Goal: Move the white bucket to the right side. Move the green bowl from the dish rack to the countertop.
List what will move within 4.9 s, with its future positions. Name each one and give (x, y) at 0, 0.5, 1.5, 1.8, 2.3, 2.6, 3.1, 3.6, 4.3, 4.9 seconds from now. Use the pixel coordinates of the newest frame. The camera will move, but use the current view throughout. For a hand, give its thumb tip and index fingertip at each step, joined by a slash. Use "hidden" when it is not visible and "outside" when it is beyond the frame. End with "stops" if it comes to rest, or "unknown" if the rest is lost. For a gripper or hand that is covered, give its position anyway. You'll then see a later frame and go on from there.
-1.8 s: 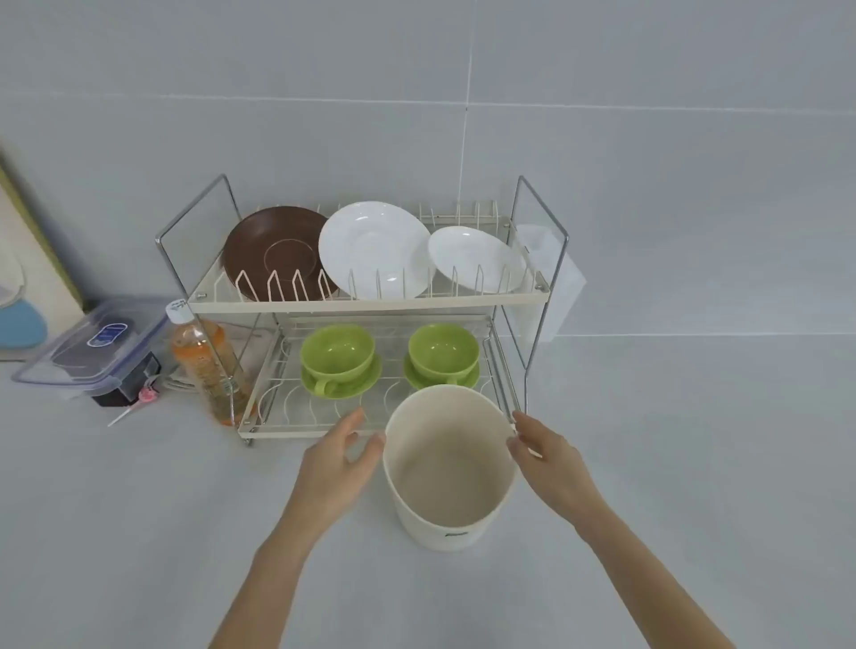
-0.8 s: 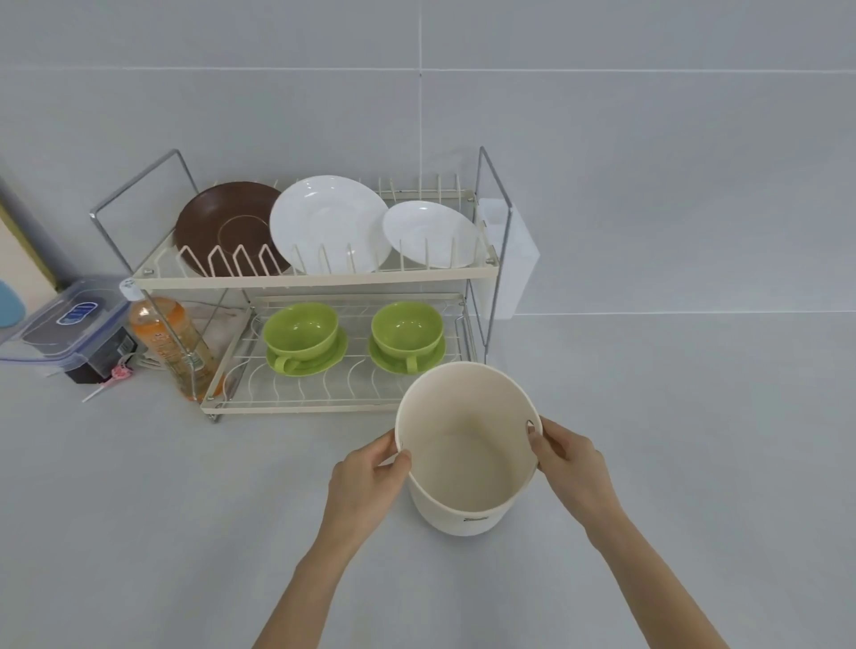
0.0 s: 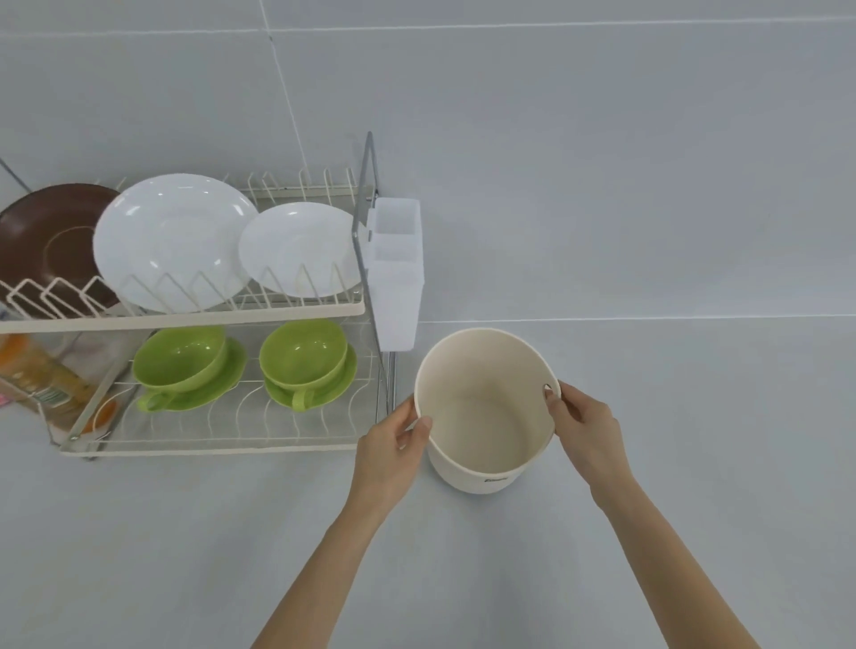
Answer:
white plastic bucket: (486, 408) (485, 389) stops
green bowl with handle: (304, 356) (304, 356) (304, 356) (304, 356) (310, 360) (296, 369) (273, 451) (276, 523) stops
green saucer: (309, 381) (309, 381) (309, 381) (309, 381) (308, 387) (297, 398) (271, 488) (274, 558) stops
left hand: (427, 415)/(434, 391) (437, 399)/(436, 367) (262, 447)/(251, 396) (225, 409)/(220, 373) (266, 361)/(269, 366) (256, 376)/(270, 382) (213, 477)/(227, 462) (225, 546)/(235, 530) (169, 490)/(186, 480) (137, 355)/(152, 365)
right hand: (551, 388)/(534, 405) (546, 366)/(531, 384) (349, 447)/(362, 399) (305, 411)/(328, 372) (336, 360)/(340, 370) (328, 371)/(331, 382) (306, 464)/(323, 479) (303, 533)/(314, 540) (261, 463)/(292, 436) (213, 356)/(240, 379)

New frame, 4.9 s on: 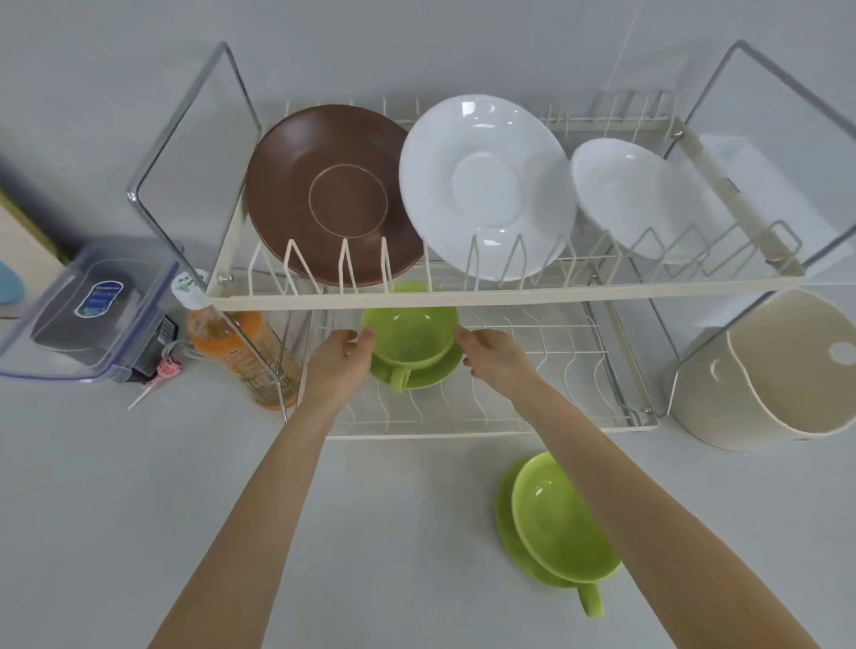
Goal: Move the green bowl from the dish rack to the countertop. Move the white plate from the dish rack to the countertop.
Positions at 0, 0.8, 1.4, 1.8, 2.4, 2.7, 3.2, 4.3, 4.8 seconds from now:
green bowl with handle: (409, 331) (403, 448) (412, 514) (407, 508) stops
green saucer: (413, 361) (406, 490) (414, 554) (419, 545) stops
large white plate: (487, 187) (487, 187) (487, 187) (487, 187) (487, 187) (487, 187) (487, 192) (486, 225) (485, 559)
small white plate: (643, 201) (643, 201) (643, 201) (643, 201) (643, 201) (643, 201) (630, 207) (819, 206) (754, 577)
left hand: (369, 325)/(360, 334) (346, 481)/(349, 455) (367, 550)/(370, 532) (374, 538)/(347, 498) (462, 297)/(438, 228) (441, 165)/(399, 117) (420, 180)/(413, 180) (380, 283)/(398, 274) (426, 648)/(445, 643)
right hand: (455, 326)/(462, 351) (459, 465)/(467, 490) (464, 520)/(473, 557) (465, 527)/(466, 475) (728, 297)/(699, 223) (688, 145)/(675, 97) (606, 164)/(604, 142) outside (824, 539)/(805, 533)

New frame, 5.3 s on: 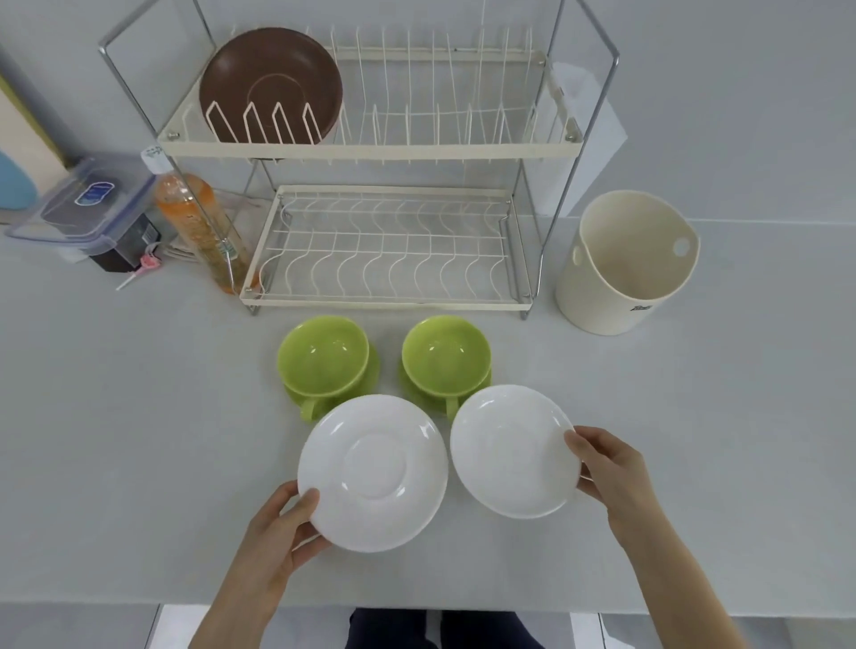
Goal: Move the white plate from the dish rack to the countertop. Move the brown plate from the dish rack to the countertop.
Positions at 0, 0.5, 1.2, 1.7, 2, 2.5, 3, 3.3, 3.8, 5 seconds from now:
brown plate: (272, 91) (272, 91) (272, 91) (272, 91) (272, 91) (275, 96) (268, 41) (254, 5) (225, 297) (233, 459)
left hand: (319, 491)/(328, 487) (328, 476)/(335, 465) (313, 437)/(307, 414) (274, 234)/(275, 203) (207, 56)/(201, 18) (249, 73)/(227, 54) (220, 17)/(218, 34) outside (136, 255)/(143, 243) (172, 427)/(177, 414)
right hand: (566, 438)/(559, 434) (558, 449)/(551, 443) (518, 406)/(524, 369) (409, 271)/(398, 225) (321, 103)/(302, 68) (339, 85)/(345, 97) (331, 31)/(319, 39) outside/(314, 1) (298, 268)/(279, 271) (257, 423)/(269, 416)

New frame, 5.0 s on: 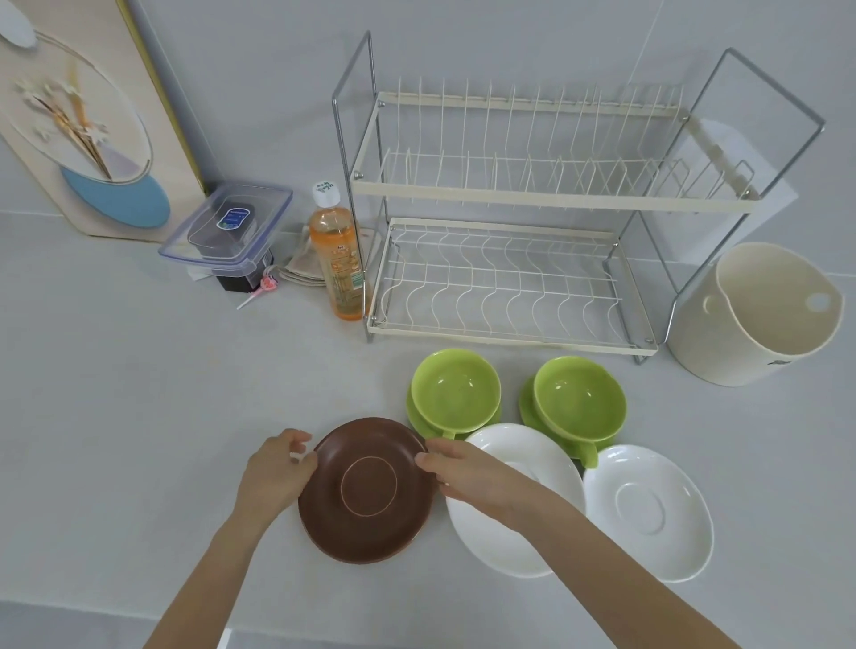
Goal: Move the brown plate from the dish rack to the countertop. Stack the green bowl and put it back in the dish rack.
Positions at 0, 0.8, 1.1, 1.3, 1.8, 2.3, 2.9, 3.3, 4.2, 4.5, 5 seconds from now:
green bowl with handle: (579, 399) (579, 399) (574, 399) (575, 397) (659, 383) (735, 406) (747, 414) (772, 401) (686, 388) (683, 389) (678, 389)
green bowl with handle: (455, 391) (455, 391) (452, 391) (454, 386) (565, 377) (651, 395) (659, 393) (664, 394) (676, 420) (670, 424) (663, 426)
left hand: (313, 451)/(310, 437) (450, 436)/(461, 442) (459, 430)/(479, 450) (453, 421)/(471, 444) (566, 418)/(591, 446) (652, 436)/(678, 461) (661, 432)/(682, 453) (664, 437)/(679, 449) (678, 449)/(698, 460) (643, 415)/(631, 415) (651, 394)/(654, 401)
right hand: (412, 456)/(408, 447) (604, 449)/(599, 438) (589, 451)/(576, 464) (597, 439)/(595, 459) (694, 428)/(700, 451) (773, 453)/(779, 476) (768, 461)/(759, 478) (787, 439)/(788, 459) (709, 427)/(706, 449) (736, 409)/(721, 421) (712, 390)/(678, 396)

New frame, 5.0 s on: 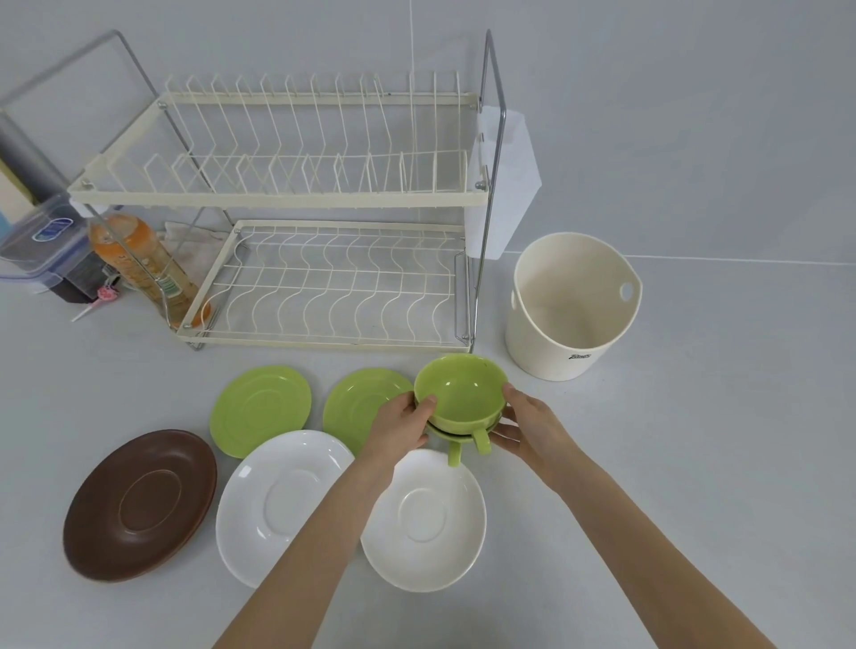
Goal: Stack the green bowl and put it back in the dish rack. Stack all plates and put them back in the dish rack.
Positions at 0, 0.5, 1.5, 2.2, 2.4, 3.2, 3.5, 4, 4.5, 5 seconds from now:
green bowl with handle: (461, 389) (404, 359) (266, 247) (274, 244) stops
green bowl with handle: (457, 427) (404, 402) (272, 281) (280, 277) stops
large white plate: (290, 504) (290, 504) (290, 504) (290, 504) (290, 504) (290, 504) (295, 507) (230, 478) (142, 484) (145, 502)
left hand: (434, 396)/(441, 402) (367, 360)/(376, 355) (231, 244)/(246, 246) (233, 234)/(249, 239) (229, 249)/(238, 248) (248, 440)/(255, 429) (251, 447)/(259, 442) (182, 416)/(196, 413) (102, 430)/(104, 432) (109, 449)/(112, 445)
right hand: (500, 388)/(484, 394) (446, 353)/(434, 354) (296, 239)/(291, 248) (300, 233)/(306, 247) (300, 248)/(308, 254) (343, 447)/(349, 436) (343, 453)/(354, 447) (283, 413)/(293, 410) (198, 423)/(213, 422) (202, 445)/(222, 445)

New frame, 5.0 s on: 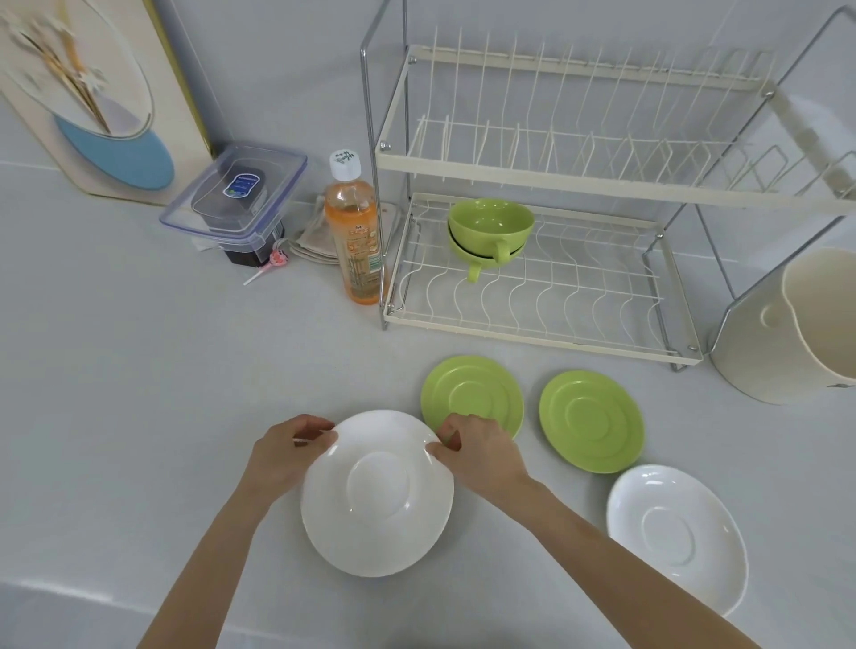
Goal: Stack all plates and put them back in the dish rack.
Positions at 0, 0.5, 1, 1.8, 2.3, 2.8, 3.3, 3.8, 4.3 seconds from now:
green saucer: (591, 420) (591, 420) (591, 420) (591, 420) (591, 420) (591, 420) (591, 420) (583, 412) (557, 485)
large white plate: (377, 490) (408, 504) (514, 519) (516, 516) (517, 516) (518, 530) stops
small white plate: (675, 538) (675, 538) (675, 538) (681, 544) (682, 523) (597, 528) (602, 558) stops
left hand: (336, 430)/(338, 427) (361, 455)/(367, 460) (464, 486)/(473, 492) (477, 488)/(478, 487) (478, 490)/(480, 489) stops
right hand: (431, 436)/(439, 437) (466, 455)/(469, 457) (578, 467)/(571, 469) (697, 479)/(678, 473) (685, 454)/(672, 448) (612, 457)/(597, 449) (613, 435)/(611, 419) (637, 429)/(624, 423) (623, 482)/(599, 473)

